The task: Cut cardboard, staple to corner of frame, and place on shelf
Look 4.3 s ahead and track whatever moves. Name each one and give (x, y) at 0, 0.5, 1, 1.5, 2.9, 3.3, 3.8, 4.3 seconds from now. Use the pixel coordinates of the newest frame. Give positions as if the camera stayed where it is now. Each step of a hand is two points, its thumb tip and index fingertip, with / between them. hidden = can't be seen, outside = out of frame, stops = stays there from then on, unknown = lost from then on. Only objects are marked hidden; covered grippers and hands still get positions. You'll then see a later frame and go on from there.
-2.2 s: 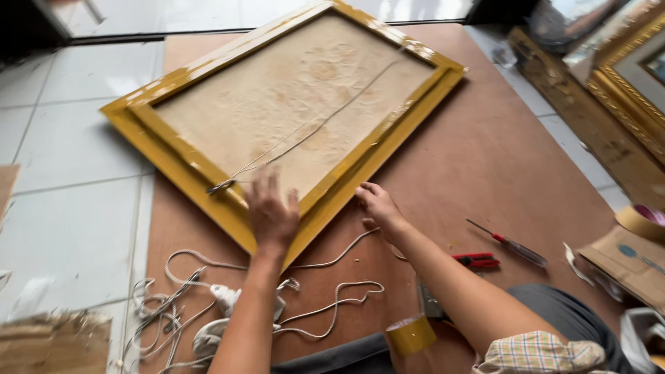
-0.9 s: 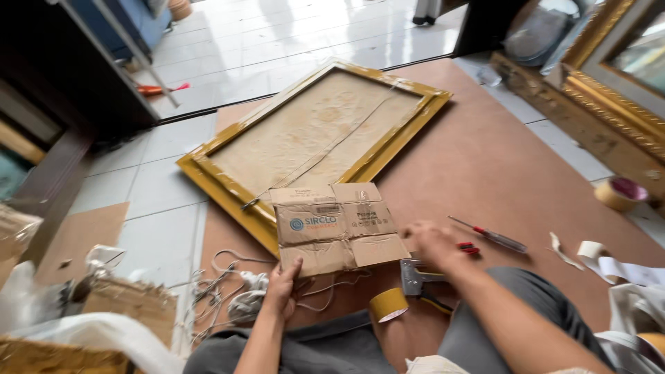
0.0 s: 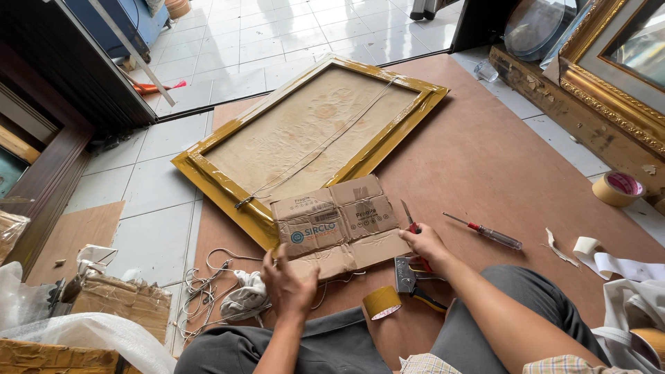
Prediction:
flattened cardboard box: (338, 226) (329, 223) (299, 227) (338, 240) (277, 241) (299, 259) (311, 240) (308, 234)
red utility knife: (412, 225) (401, 228) (394, 227) (417, 240) (437, 220) (446, 221) (398, 205) (391, 197)
left hand: (319, 275)/(287, 253) (353, 274)/(362, 249) (273, 220)/(284, 220) (352, 251)/(336, 241) (360, 262)/(351, 235) (380, 266)/(373, 239) (391, 261)/(381, 224) (389, 258)/(377, 218)
right hand: (396, 234)/(404, 238) (393, 246)/(395, 238) (391, 239)/(389, 236) (406, 217)/(413, 224) (430, 229)/(437, 234) (432, 214)/(443, 228) (390, 209)/(397, 216) (392, 203)/(398, 207)

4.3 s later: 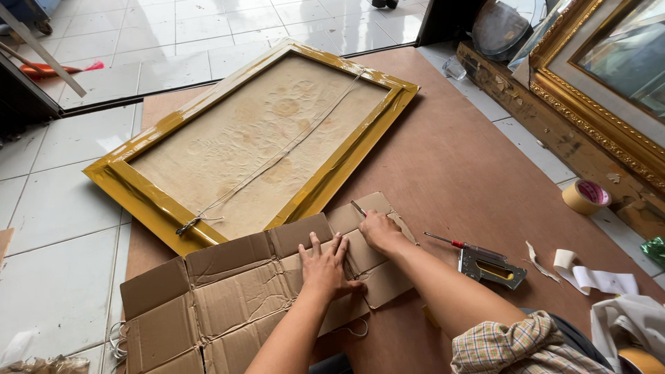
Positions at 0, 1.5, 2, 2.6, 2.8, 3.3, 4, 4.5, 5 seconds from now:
flattened cardboard box: (265, 286) (261, 291) (268, 300) (269, 302) (268, 302) (264, 307) (294, 302) (286, 292) (287, 291)
red utility knife: (364, 215) (426, 310) (390, 250) (368, 261) (381, 287) (398, 241) (396, 228) (355, 232) (354, 232)
cardboard strip: hidden hidden hidden hidden hidden (376, 268) (384, 228) stops
left hand: (366, 293)/(349, 241) (362, 296)/(343, 248) (360, 293)/(352, 252) (363, 288)/(348, 252) (359, 289)/(344, 254) (355, 291)/(341, 256) (384, 273)/(375, 233) (360, 293)/(349, 243) (361, 294)/(339, 246)
right hand: (365, 222)/(370, 225) (431, 334)/(438, 335) (381, 249)/(381, 257) (369, 272)/(377, 273) (382, 305)/(391, 302) (387, 257)/(394, 258) (378, 216)/(383, 220) (348, 239)/(358, 248) (347, 243)/(353, 245)

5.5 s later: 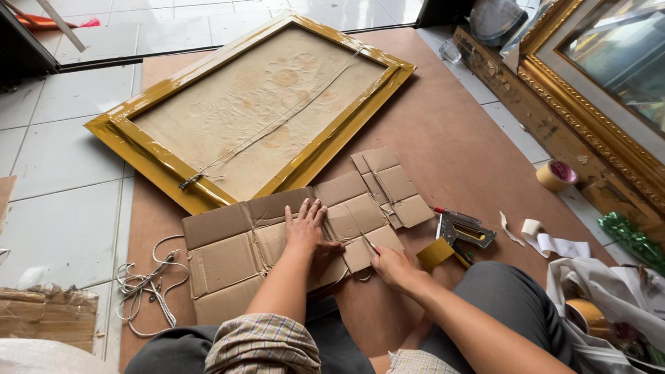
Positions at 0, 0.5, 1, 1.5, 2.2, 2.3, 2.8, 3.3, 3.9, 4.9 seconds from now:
flattened cardboard box: (283, 249) (281, 245) (279, 243) (279, 244) (279, 243) (280, 242) (278, 244) (266, 252) stops
red utility knife: (374, 248) (396, 280) (370, 196) (367, 189) (354, 196) (358, 194) (351, 197) (346, 189) (381, 140) (341, 231)
cardboard strip: hidden (361, 212) (361, 212) (357, 208) (355, 209) (355, 209) (359, 205) (350, 211) (376, 143) (395, 165)
left hand: (347, 252)/(328, 212) (347, 258)/(324, 211) (341, 250)/(322, 211) (341, 250)/(322, 211) (342, 250)/(323, 211) (342, 250)/(323, 210) (343, 250)/(323, 210) (342, 249)/(322, 208) (345, 248)/(324, 209) (327, 243)/(312, 216)
right hand: (373, 260)/(376, 264) (399, 298)/(410, 306) (360, 207)/(364, 207) (356, 207)/(371, 205) (336, 226)/(369, 201) (335, 223)/(371, 199) (337, 226)/(366, 193) (321, 200)/(341, 208) (375, 160)/(386, 132) (344, 240)/(351, 241)

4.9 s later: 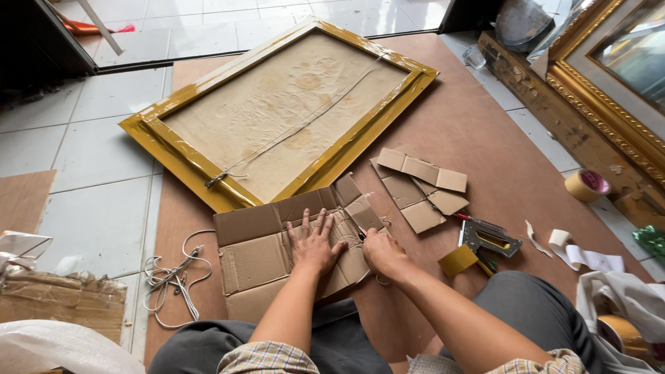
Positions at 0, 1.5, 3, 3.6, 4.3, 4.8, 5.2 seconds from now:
flattened cardboard box: (291, 249) (284, 259) (153, 266) stops
red utility knife: (363, 235) (392, 206) (352, 223) (355, 273) stops
cardboard strip: (359, 206) (370, 222) (375, 199) (379, 217) (333, 256) (339, 240) (347, 230)
left hand: (349, 245)/(335, 218) (347, 254)/(330, 221) (251, 226)/(228, 240) (316, 237)/(318, 244) (327, 287)/(326, 263) (321, 257)/(325, 242) (321, 251)/(322, 242)
right hand: (366, 244)/(373, 244) (364, 219)/(381, 194) (363, 243)/(358, 222) (364, 240)/(399, 207) (355, 270)/(333, 255) (350, 235)/(351, 221) (356, 242)/(364, 214)

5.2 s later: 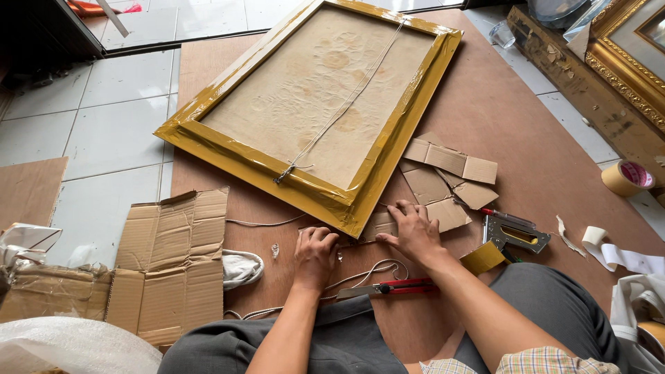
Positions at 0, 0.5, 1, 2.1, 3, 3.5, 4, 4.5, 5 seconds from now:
gold-framed flower painting: (319, 99) (319, 99) (319, 99) (319, 99) (319, 99) (319, 99) (314, 99) (316, 83) outside
cardboard strip: (369, 229) (362, 234) (358, 234) (355, 231) (347, 226) (353, 221) (335, 241) (335, 241) hidden
left hand: (340, 250)/(341, 240) (330, 235)/(306, 224) (329, 237)/(307, 223) (340, 269)/(353, 235) (353, 265)/(359, 225) (349, 248)/(341, 224) (299, 202)/(270, 205) (298, 172)/(271, 185) outside
right hand: (377, 241)/(387, 211) (376, 247)/(377, 218) (377, 240)/(376, 212) (387, 222)/(413, 192) (359, 184)/(362, 182) (367, 210)/(356, 208) (371, 246)/(360, 232) (380, 244)/(357, 174) (448, 54)/(433, 15)

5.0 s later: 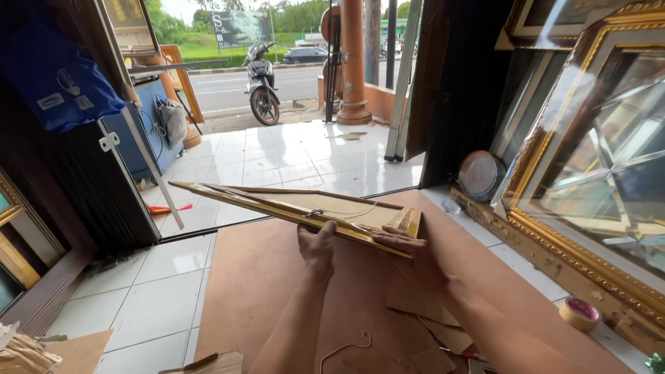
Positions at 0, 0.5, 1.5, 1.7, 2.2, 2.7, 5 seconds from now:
gold-framed flower painting: (312, 210) (387, 164) (516, 158) (482, 147) (319, 183) (254, 219) hidden
cardboard strip: (435, 312) (435, 312) hidden hidden hidden hidden (433, 246)
left hand: (334, 222)/(319, 221) (445, 220)/(431, 201) outside/(634, 19) outside/(576, 31) (475, 78)/(421, 83) (403, 155)/(372, 158) unknown
right hand: (384, 256)/(372, 240) (479, 273)/(456, 246) outside/(646, 159) (631, 128)/(618, 158) (465, 164)/(456, 167) (394, 202)/(390, 203) (445, 246)/(442, 250)

